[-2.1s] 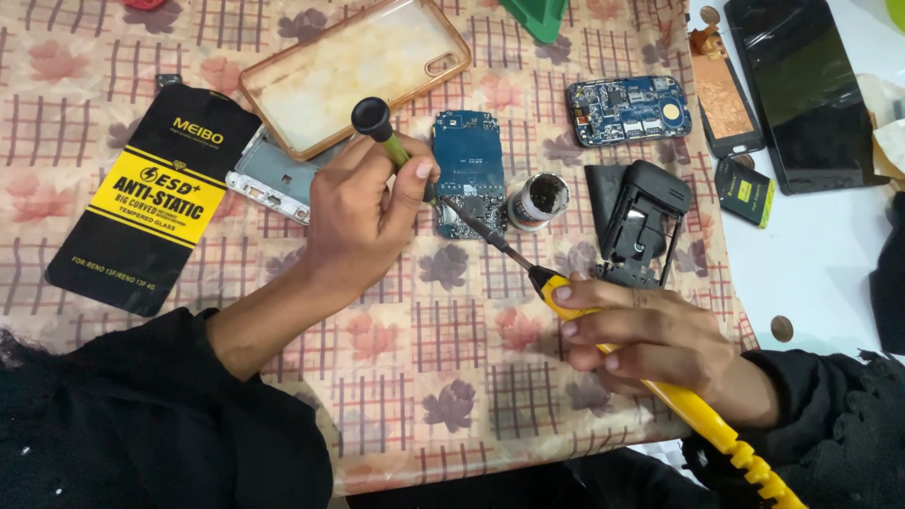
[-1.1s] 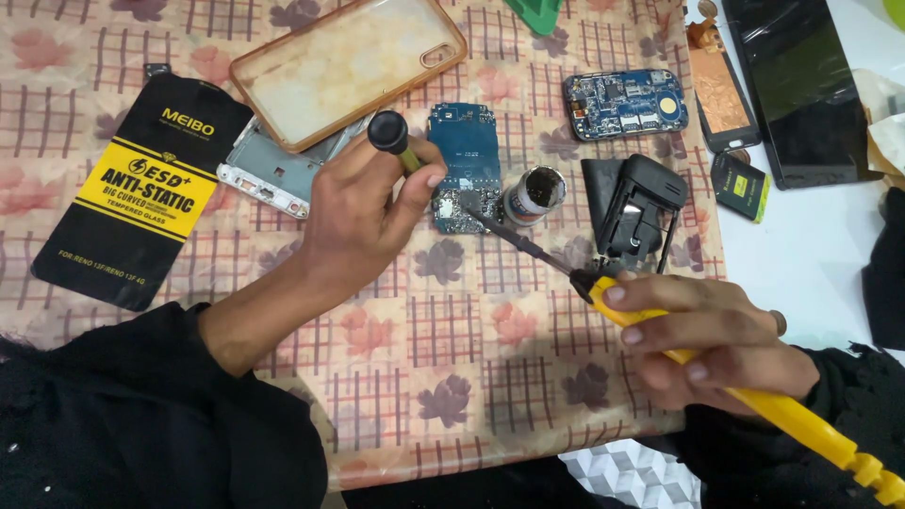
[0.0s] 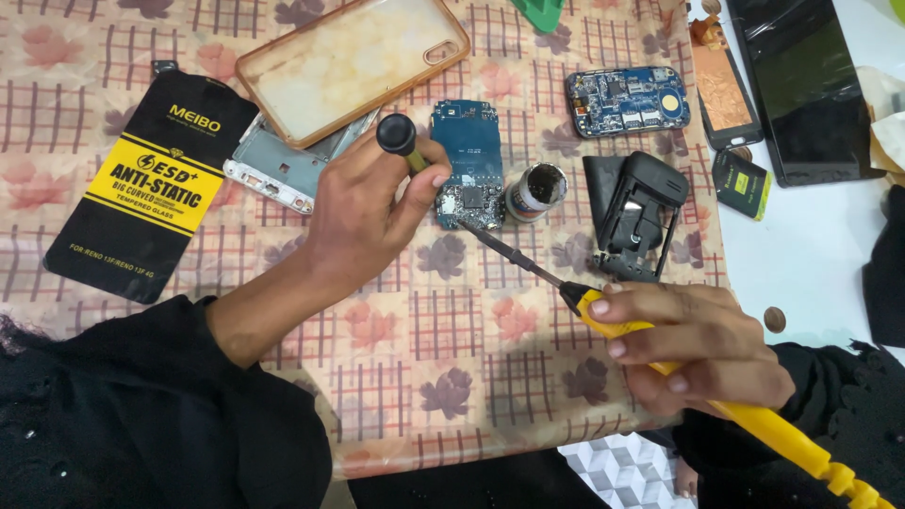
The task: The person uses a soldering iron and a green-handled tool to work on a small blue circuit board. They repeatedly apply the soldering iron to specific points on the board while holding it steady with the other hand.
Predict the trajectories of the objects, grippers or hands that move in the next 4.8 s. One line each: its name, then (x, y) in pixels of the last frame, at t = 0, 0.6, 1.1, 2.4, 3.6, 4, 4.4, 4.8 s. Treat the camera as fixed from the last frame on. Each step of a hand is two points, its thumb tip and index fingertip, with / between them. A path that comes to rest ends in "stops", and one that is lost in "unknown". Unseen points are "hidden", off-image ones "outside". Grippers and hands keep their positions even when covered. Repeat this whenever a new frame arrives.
yellow soldering iron: (673, 368) (653, 372) (640, 369) (669, 370) stops
right hand: (615, 354)/(688, 366) (599, 374)/(660, 373) (587, 377)/(639, 365) (634, 362)/(719, 381) (627, 357)/(708, 374) (621, 356)/(710, 375) (624, 362)/(714, 375) (621, 347)/(709, 375)

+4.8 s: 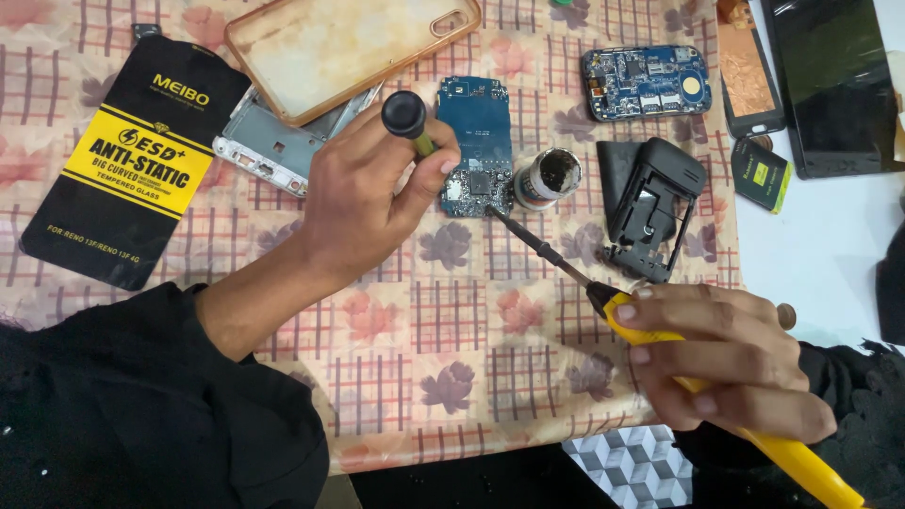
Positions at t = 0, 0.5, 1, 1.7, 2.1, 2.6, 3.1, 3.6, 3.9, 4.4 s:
right hand: (629, 344)/(724, 378) (629, 348)/(717, 376) (624, 355)/(729, 387) (628, 366)/(731, 389) (634, 374)/(725, 390) (629, 370)/(724, 391) (626, 373)/(726, 392) (629, 372)/(727, 394) stops

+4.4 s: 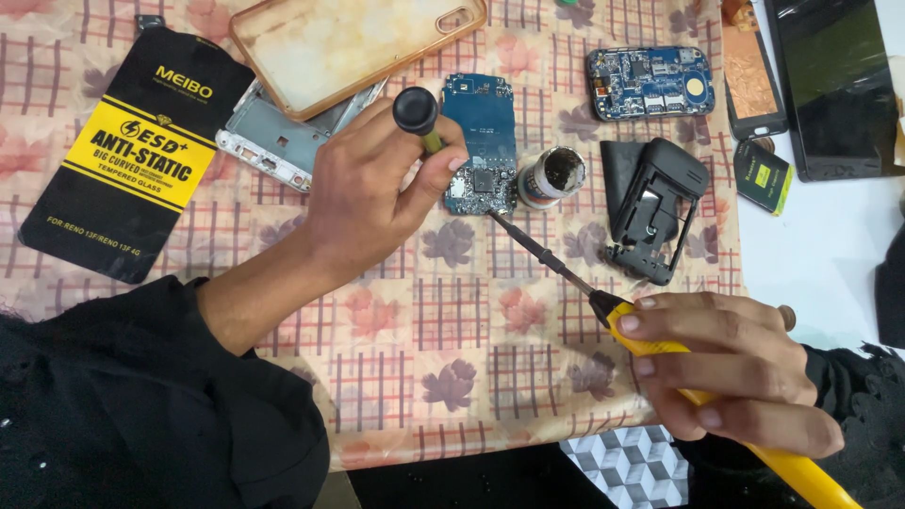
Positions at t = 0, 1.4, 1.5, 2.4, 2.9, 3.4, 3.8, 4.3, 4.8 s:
yellow soldering iron: (680, 376) (756, 292) (740, 287) (759, 309) (706, 306) (700, 308) (700, 318) (696, 313) (700, 321)
left hand: (465, 153)/(448, 154) (466, 158)/(443, 164) stops
right hand: (637, 370)/(732, 392) (793, 375)/(875, 347) (767, 338)/(861, 322) (782, 366)/(828, 340) (675, 320)/(759, 331) (666, 318)/(754, 334) (656, 332)/(752, 347) (657, 326)/(748, 340) (654, 335)/(740, 343)

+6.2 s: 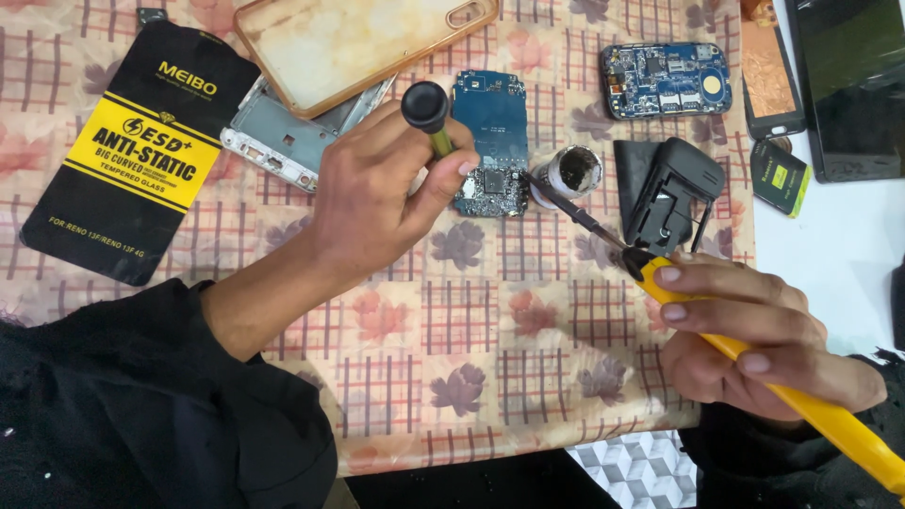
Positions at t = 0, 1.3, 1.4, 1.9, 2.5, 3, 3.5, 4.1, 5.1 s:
yellow soldering iron: (710, 325) (722, 334) (720, 334) (710, 337) (709, 336) (708, 343) (704, 342) (702, 338) (709, 326)
right hand: (668, 330)/(753, 348) (705, 331)/(772, 357) (707, 334)/(775, 360) (680, 336)/(749, 350) (692, 337)/(755, 354) (672, 346)/(766, 373) (666, 347)/(762, 367) (748, 414)/(765, 373) (726, 380)/(769, 358)

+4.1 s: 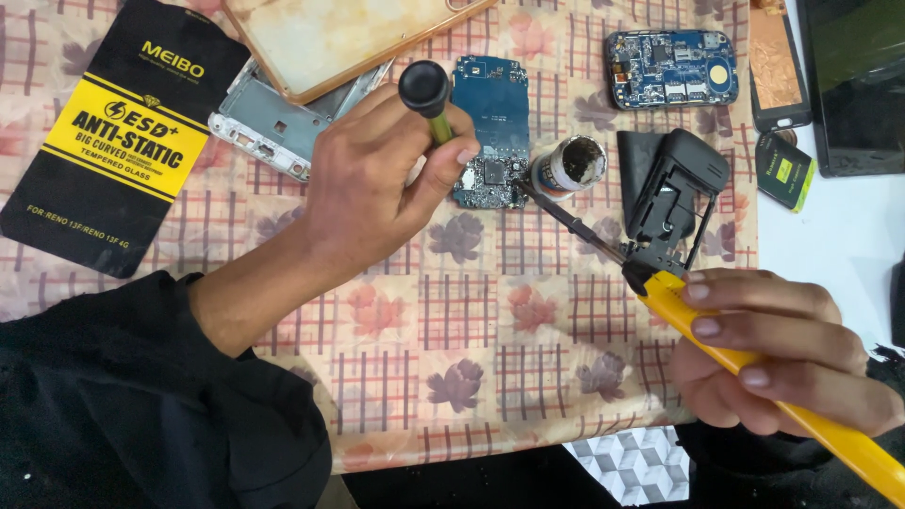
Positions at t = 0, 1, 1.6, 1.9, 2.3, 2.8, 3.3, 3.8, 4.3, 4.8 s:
right hand: (755, 416)/(773, 373) (733, 380)/(777, 358) (727, 368)/(777, 352) (723, 375)/(768, 354) (720, 384)/(767, 358) (727, 393)/(770, 360) (735, 390)/(778, 366) (726, 386)/(773, 359) stops

